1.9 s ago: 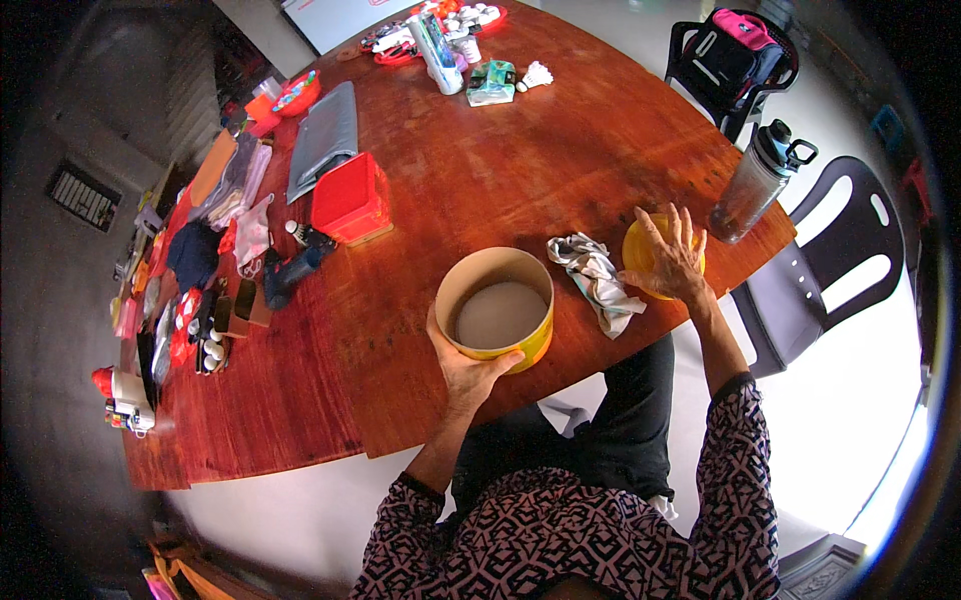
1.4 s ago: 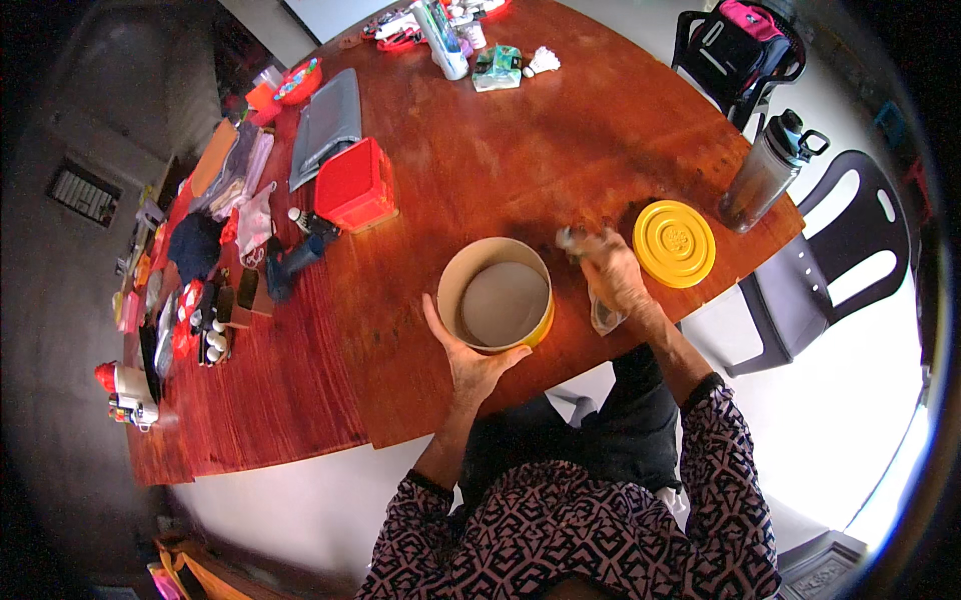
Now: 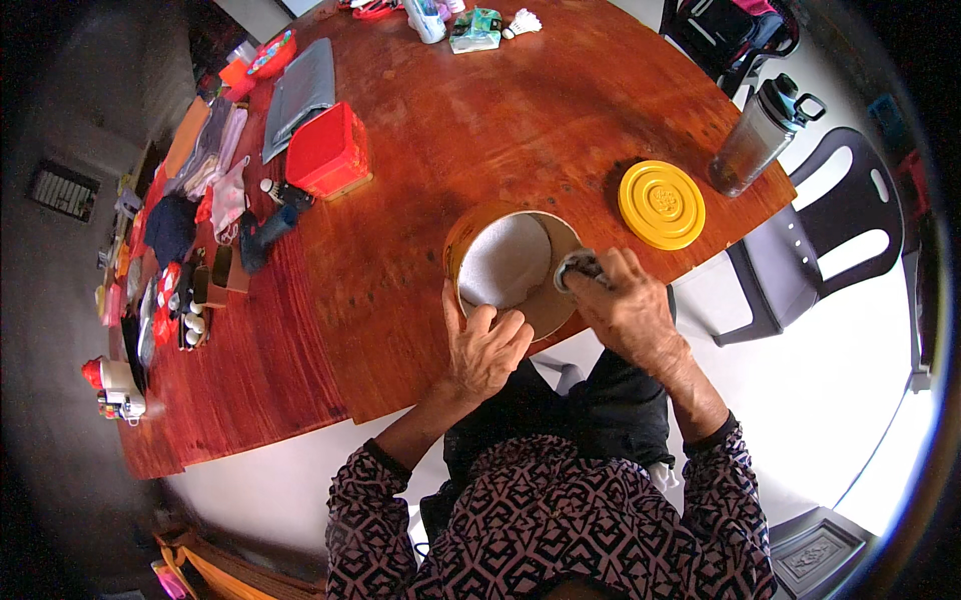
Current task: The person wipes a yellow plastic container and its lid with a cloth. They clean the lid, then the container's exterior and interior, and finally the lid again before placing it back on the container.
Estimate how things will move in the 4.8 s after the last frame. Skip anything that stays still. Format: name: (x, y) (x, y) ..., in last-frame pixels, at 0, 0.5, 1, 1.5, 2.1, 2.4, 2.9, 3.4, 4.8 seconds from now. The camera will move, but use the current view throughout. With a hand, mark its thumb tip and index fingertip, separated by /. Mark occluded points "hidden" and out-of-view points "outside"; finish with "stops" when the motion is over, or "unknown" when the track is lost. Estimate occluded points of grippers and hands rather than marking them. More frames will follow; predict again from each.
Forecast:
yellow cylindrical container: (512, 271) (516, 269) (492, 266) (476, 250) (498, 271) (485, 287) (495, 296) (501, 283) (503, 293)
grey-white cloth: (580, 271) (571, 287) (565, 266) (575, 314) (565, 275) (564, 292) (561, 294) (528, 301) (529, 266)
left hand: (518, 325)/(510, 339) (518, 323)/(511, 335) (527, 328)/(503, 334) (483, 293)/(468, 298) (503, 321)/(500, 315) (501, 335)/(485, 305) (498, 330)/(495, 316) (507, 337)/(504, 324) (509, 344)/(507, 331)
right hand: (587, 293)/(576, 278) (579, 315)/(569, 301) (566, 295)/(564, 262) (566, 287)/(562, 269) (558, 244)/(556, 217) (547, 282)/(547, 250) (548, 259)/(535, 240) (525, 346)/(513, 314) (517, 240)/(504, 221)

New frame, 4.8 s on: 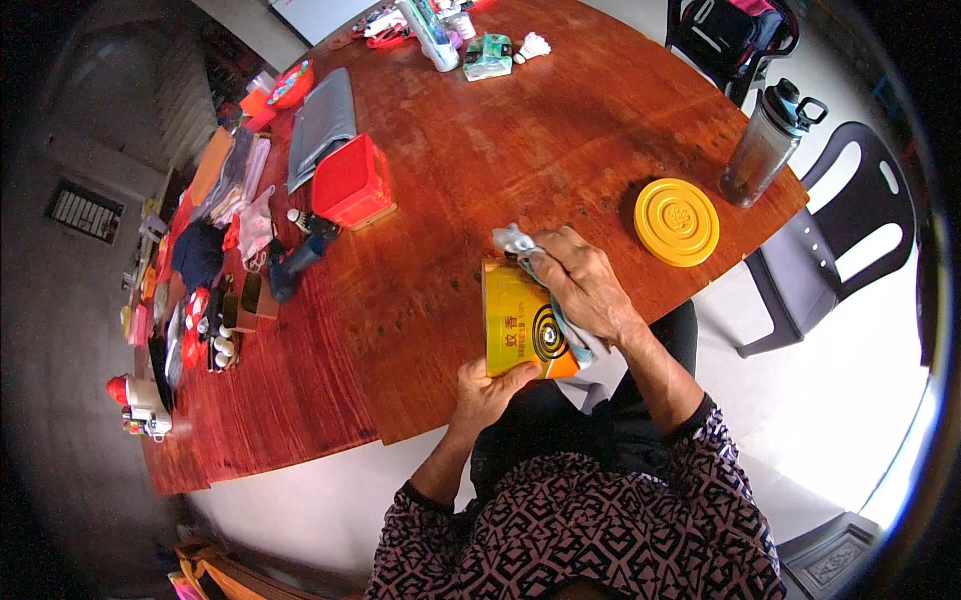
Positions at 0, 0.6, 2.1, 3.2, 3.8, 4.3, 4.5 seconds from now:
yellow cylindrical container: (527, 318) (520, 332) (553, 346) (560, 292) (537, 305) (527, 297) (529, 303)
grey-white cloth: (550, 292) (527, 296) (565, 307) (537, 326) (579, 318) (589, 296) (585, 304)
left hand: (534, 366)/(531, 354) (514, 367)/(515, 346) (557, 388)/(545, 391) (526, 328)/(535, 318) (500, 323)/(511, 310) (472, 308)/(483, 283) (481, 318)/(494, 300)
right hand: (538, 267)/(525, 249) (542, 347)/(527, 311) (565, 312)/(548, 295) (559, 353)/(544, 326) (578, 357)/(575, 296) (586, 317)/(589, 284) (586, 330)/(589, 294)

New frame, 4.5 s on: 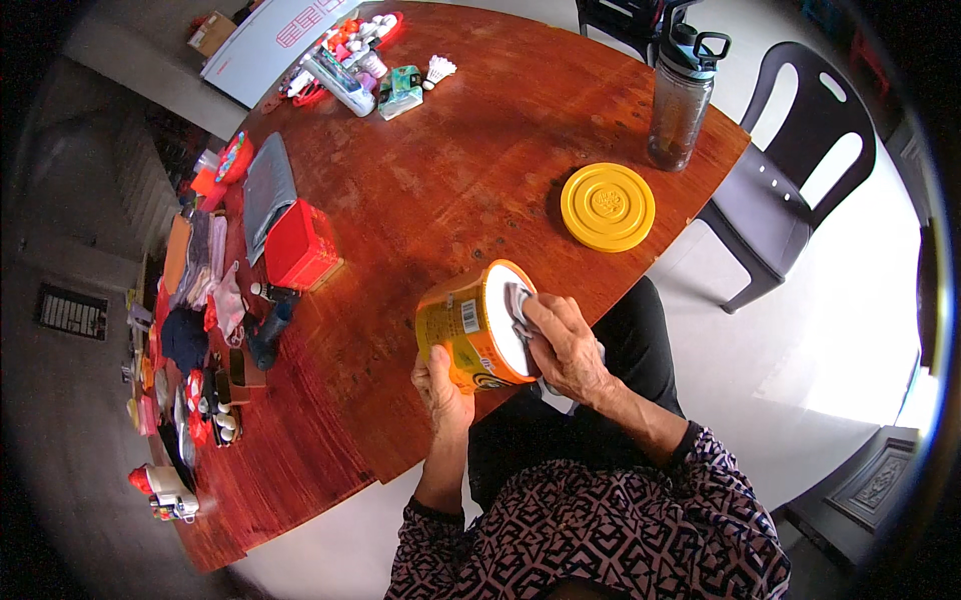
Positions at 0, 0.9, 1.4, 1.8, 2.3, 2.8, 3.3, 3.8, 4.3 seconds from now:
yellow cylindrical container: (476, 325) (478, 324) (477, 318) (484, 323) (493, 327) (501, 336) (500, 368) (511, 355) (495, 370)
grey-white cloth: (526, 315) (525, 316) (501, 369) (548, 299) (496, 297) (506, 347) (470, 332) (514, 310) (505, 347)
left hand: (431, 351)/(444, 329) (439, 341)/(452, 326) (416, 339)/(445, 310) (443, 341)/(451, 323) (503, 367)/(495, 356) (509, 374)/(497, 347) (512, 399)/(501, 374) (513, 399)/(504, 379) (509, 396)/(495, 357)
right hand: (535, 339)/(526, 305) (526, 343)/(515, 310) (528, 401)/(503, 380) (556, 333)/(545, 296) (523, 321)/(501, 288) (526, 377)/(509, 350) (499, 370)/(478, 341) (512, 301)/(497, 287) (518, 376)/(502, 344)

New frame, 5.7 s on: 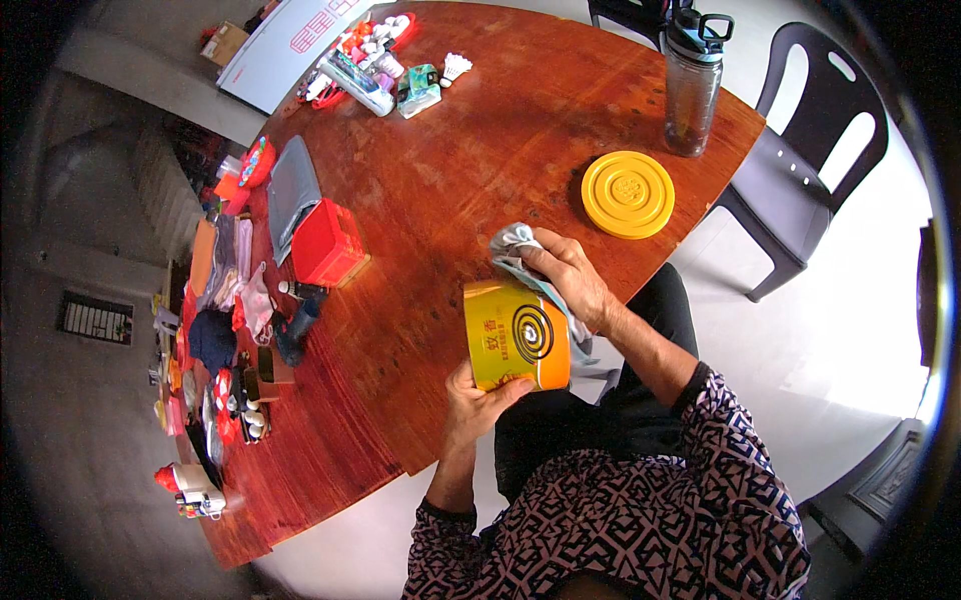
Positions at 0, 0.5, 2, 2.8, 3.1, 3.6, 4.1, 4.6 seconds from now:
yellow cylindrical container: (517, 333) (477, 306) (483, 300) (520, 311) (531, 318) (525, 306) (532, 308) (525, 315)
grey-white cloth: (527, 267) (530, 308) (536, 287) (553, 248) (566, 251) (543, 258) (559, 281) (503, 280)
left hand: (528, 378)/(515, 356) (479, 343)/(450, 311) (540, 341)/(524, 334) (575, 356)/(552, 329) (488, 339)/(454, 292) (541, 338)/(468, 283) (562, 341)/(484, 282) (558, 347)/(480, 280)
right hand: (522, 251)/(506, 250) (538, 349)/(531, 297) (543, 325)/(533, 281) (568, 287)/(557, 241) (576, 277)/(558, 247) (545, 278)/(538, 258) (522, 263)/(505, 248) (505, 295)/(486, 272)

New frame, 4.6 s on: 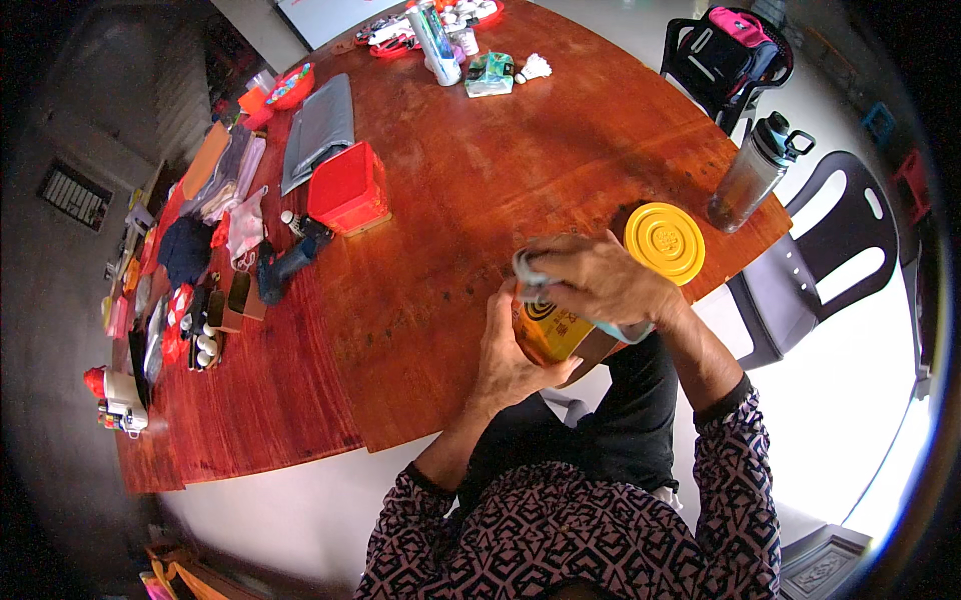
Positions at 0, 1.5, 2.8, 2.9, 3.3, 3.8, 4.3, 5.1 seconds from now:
yellow cylindrical container: (560, 321) (529, 258) (459, 255) stops
round yellow lid: (664, 243) (664, 243) (654, 250) (649, 257) (620, 281) (614, 284) (614, 316) (611, 319)
grey-white cloth: (545, 282) (562, 359) (665, 260) (661, 263) (638, 281) (609, 307) (644, 283) (657, 314)
left hand: (570, 360)/(517, 275) (489, 279)/(515, 282) (425, 289)/(404, 281) (523, 302)/(510, 281) (596, 301)/(587, 282) (593, 327)/(588, 286) (611, 364)/(605, 305) (604, 367)/(593, 307)
right hand: (545, 296)/(530, 269) (575, 333)/(568, 302) (656, 238)/(675, 218) (653, 244)/(672, 223) (647, 273)/(657, 244) (592, 342)/(596, 307) (637, 296)/(649, 272) (658, 297)/(671, 270)

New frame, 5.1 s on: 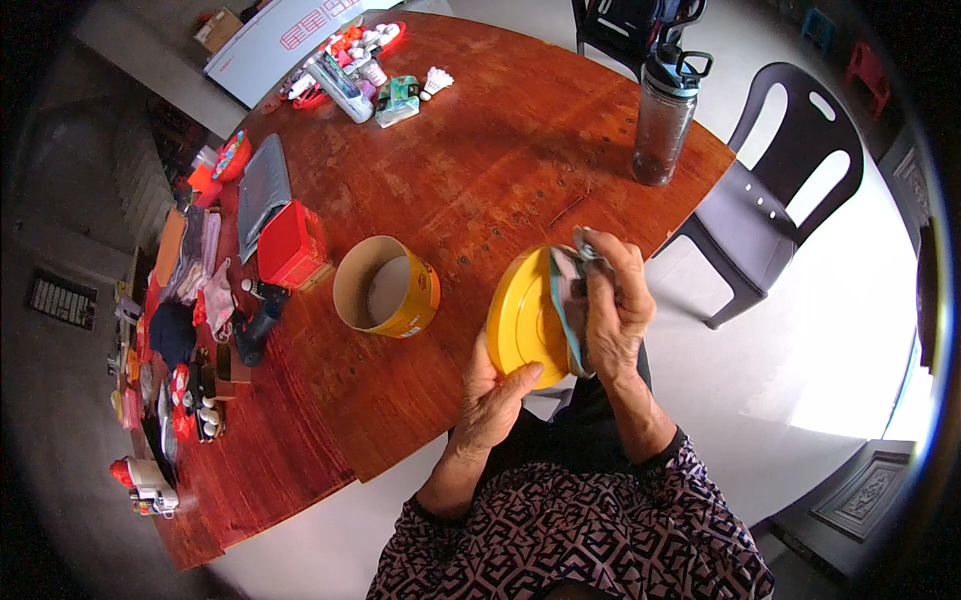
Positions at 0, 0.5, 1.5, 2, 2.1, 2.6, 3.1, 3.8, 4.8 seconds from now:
round yellow lid: (533, 315) (533, 320) (527, 289) (525, 314) (528, 316) (523, 333) (530, 337) (554, 325) (557, 288)
grey-white cloth: (572, 300) (548, 308) (526, 333) (546, 276) (557, 277) (526, 288) (523, 282) (604, 307) (635, 315)
left hand: (534, 365)/(512, 307) (546, 372)/(534, 328) (475, 334)/(486, 284) (518, 343)/(494, 288) (521, 349)/(498, 292) (523, 359)/(507, 308) (522, 362)/(503, 301) (520, 343)/(519, 288) (533, 305)/(532, 262)
right hand: (573, 281)/(573, 251) (526, 308)/(540, 295) (506, 337)/(497, 307) (542, 266)/(546, 239) (550, 262)/(554, 237) (525, 297)/(516, 272) (518, 300)/(515, 275) (596, 279)/(589, 259) (641, 280)/(648, 257)

